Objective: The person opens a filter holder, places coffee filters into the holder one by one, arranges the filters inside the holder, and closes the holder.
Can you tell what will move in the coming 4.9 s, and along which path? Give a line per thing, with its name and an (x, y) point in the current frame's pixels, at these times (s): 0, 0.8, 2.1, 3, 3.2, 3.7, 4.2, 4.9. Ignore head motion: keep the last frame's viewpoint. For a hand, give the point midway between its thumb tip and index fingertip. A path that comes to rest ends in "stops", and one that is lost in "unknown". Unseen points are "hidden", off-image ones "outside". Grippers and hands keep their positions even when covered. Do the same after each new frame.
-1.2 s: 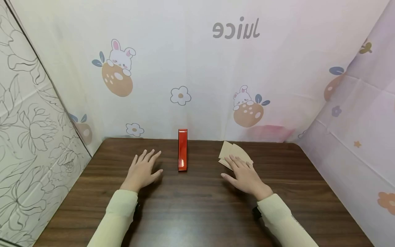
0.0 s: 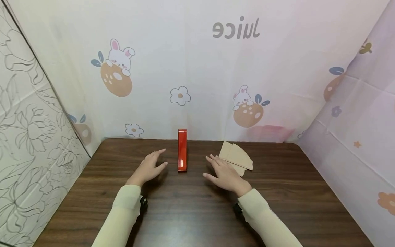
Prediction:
left hand: (171, 156) (176, 153) (183, 145) stops
right hand: (211, 167) (197, 165) (189, 159) (187, 157) (187, 156) (187, 157) (188, 158) (187, 161)

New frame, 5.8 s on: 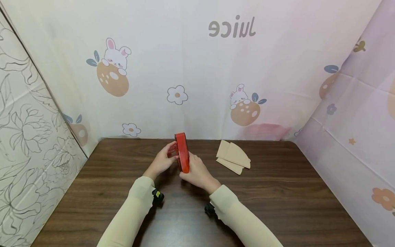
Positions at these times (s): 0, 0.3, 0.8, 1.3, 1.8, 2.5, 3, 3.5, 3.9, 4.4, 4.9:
orange filter holder with translucent lid: (182, 154) (183, 155) (184, 158) (185, 161) (188, 165) (192, 169) (194, 171) (193, 172) (194, 173) (196, 174) (197, 175)
left hand: (183, 149) (184, 151) (183, 155) (183, 157) (184, 160) (186, 163) (188, 165) (188, 167) (188, 169) (189, 172) (190, 174)
right hand: (187, 163) (188, 165) (189, 169) (191, 171) (197, 175) (203, 177) (206, 180) (206, 179) (206, 178) (208, 177) (212, 180)

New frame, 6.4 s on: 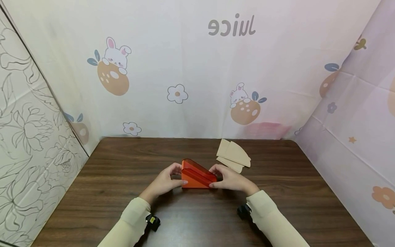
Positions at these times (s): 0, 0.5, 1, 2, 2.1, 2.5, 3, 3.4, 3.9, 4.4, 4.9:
right hand: (216, 181) (215, 183) (215, 182) (215, 182) (215, 182) (213, 180) (209, 177) (204, 174) (196, 169) (192, 168) (191, 169)

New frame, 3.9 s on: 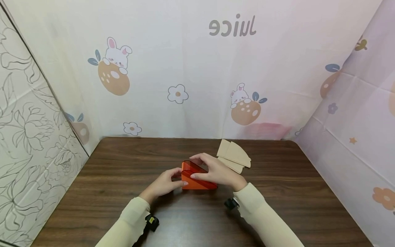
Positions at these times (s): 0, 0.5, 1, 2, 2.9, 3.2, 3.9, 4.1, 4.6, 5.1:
right hand: (197, 170) (192, 168) (191, 169) (191, 170) (197, 167) (201, 166) (214, 165) (217, 164) (222, 164) (228, 165)

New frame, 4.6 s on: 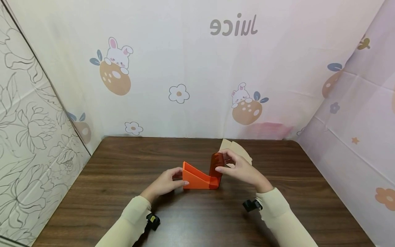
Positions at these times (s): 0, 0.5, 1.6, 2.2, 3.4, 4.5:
right hand: (223, 164) (229, 164) (240, 166) (245, 168) (247, 170) (249, 163)

